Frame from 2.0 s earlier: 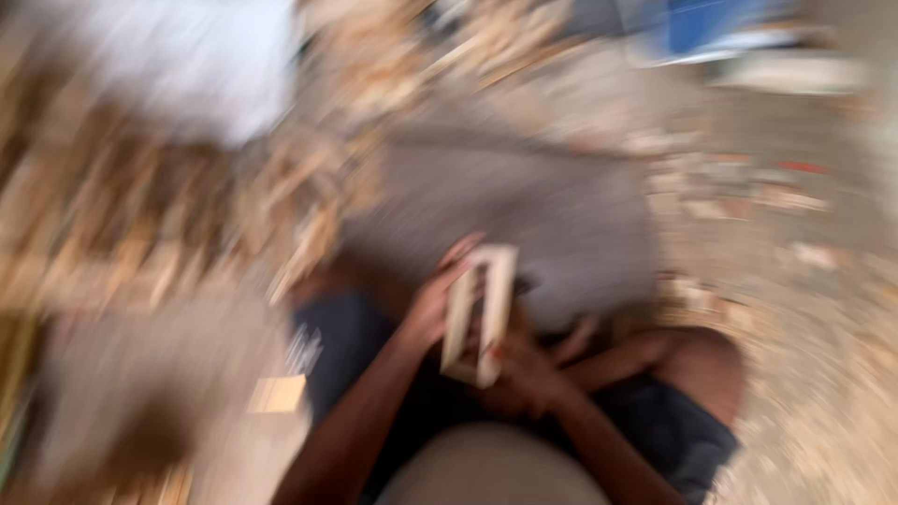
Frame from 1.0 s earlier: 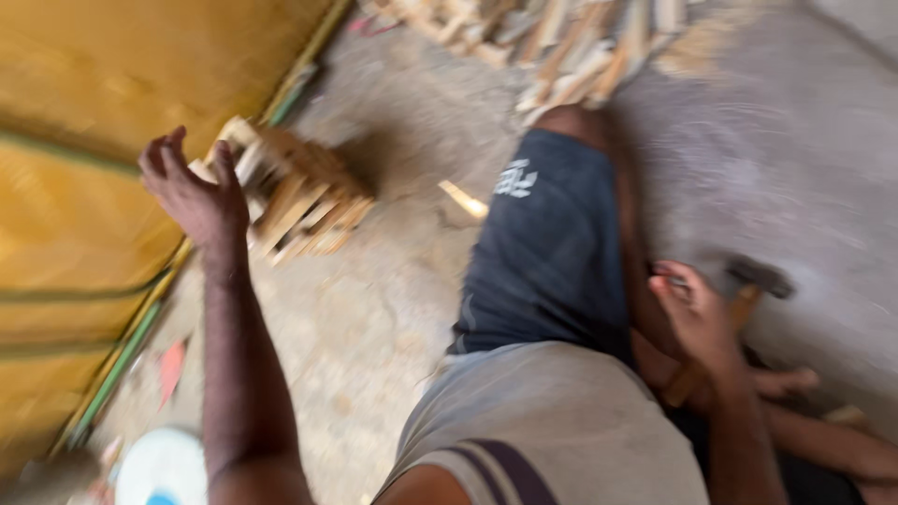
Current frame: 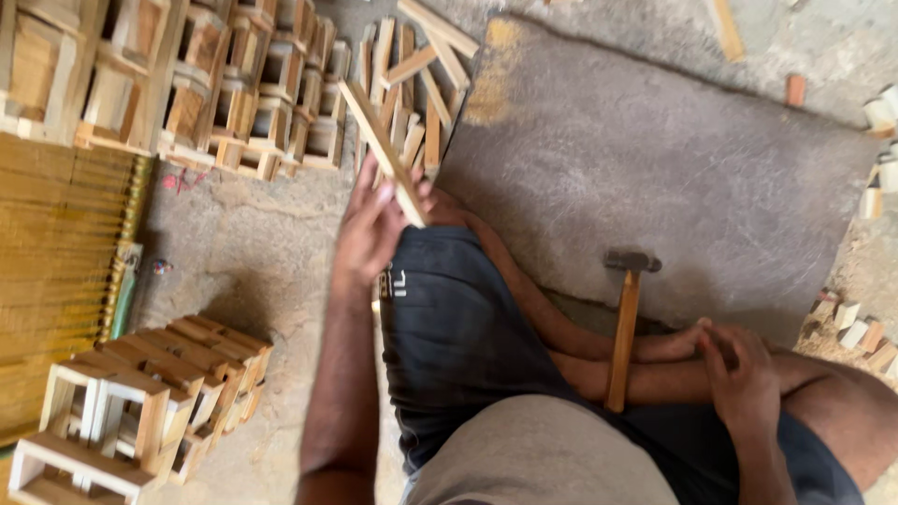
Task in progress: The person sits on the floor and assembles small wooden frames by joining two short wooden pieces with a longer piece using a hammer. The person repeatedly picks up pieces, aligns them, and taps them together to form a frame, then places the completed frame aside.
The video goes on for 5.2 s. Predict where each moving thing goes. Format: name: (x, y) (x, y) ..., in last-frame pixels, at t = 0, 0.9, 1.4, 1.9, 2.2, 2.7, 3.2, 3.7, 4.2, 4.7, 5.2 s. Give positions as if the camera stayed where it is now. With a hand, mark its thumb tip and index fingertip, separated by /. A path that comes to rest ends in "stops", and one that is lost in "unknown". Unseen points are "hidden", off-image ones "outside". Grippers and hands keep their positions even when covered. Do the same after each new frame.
long wooden strip: (382, 151) (545, 171) (562, 175) (566, 166) (565, 170) (573, 163) (561, 165) (562, 161) (574, 163) (570, 182) (575, 187)
short wooden block: hidden outside outside (803, 257) (606, 215) (621, 210) (641, 212) (665, 223) (646, 209) (619, 205) (630, 210)
left hand: (392, 176)/(385, 139) (560, 126)/(566, 118) (586, 131)/(589, 125) (581, 123)/(586, 113) (557, 107)/(598, 118) (586, 132)/(587, 97) (551, 108)/(587, 103) (545, 104)/(590, 99) (600, 135)/(599, 107) (611, 213)/(619, 184) (610, 210)/(620, 186)
right hand: (704, 337)/(710, 323) outside outside (794, 260)/(801, 239) (608, 215)/(616, 192) (609, 218)/(610, 201) (629, 217)/(655, 184) (641, 222)/(650, 226) (620, 223)/(632, 198) (603, 213)/(613, 193) (607, 218)/(622, 190)

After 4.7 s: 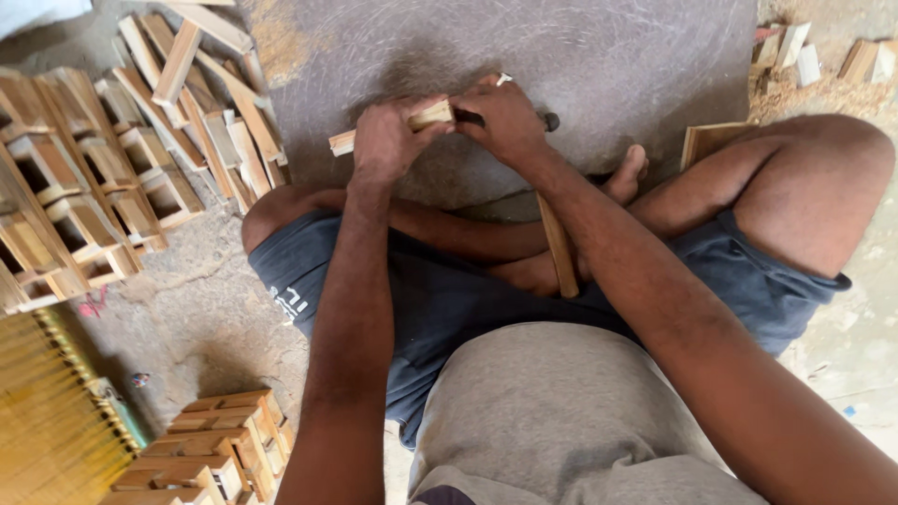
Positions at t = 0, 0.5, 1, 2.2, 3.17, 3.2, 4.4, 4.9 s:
hammer with wooden handle: (551, 217) (551, 217) (533, 143) (522, 144) (554, 203) stops
long wooden strip: (391, 126) (398, 129) (394, 133) (402, 141) (409, 145) (408, 145) (420, 137) (360, 99)
short wooden block: (449, 121) (455, 122) (445, 128) (451, 136) (379, 86) (378, 85) (373, 108) (401, 158)
short wooden block: hidden hidden hidden hidden outside outside (574, 127) (476, 121)
left hand: (451, 130)/(441, 95) (449, 128)/(443, 98) (452, 130)/(444, 109) (455, 134)/(446, 111) (370, 106)/(359, 105) (372, 101)/(360, 101) (435, 146)/(439, 125) (339, 47)/(331, 12)
right hand: (454, 130)/(449, 104) (455, 135)/(453, 98) (546, 207)/(557, 186) (538, 178)/(547, 154) outside outside (594, 131)/(596, 87) (474, 140)/(472, 109)

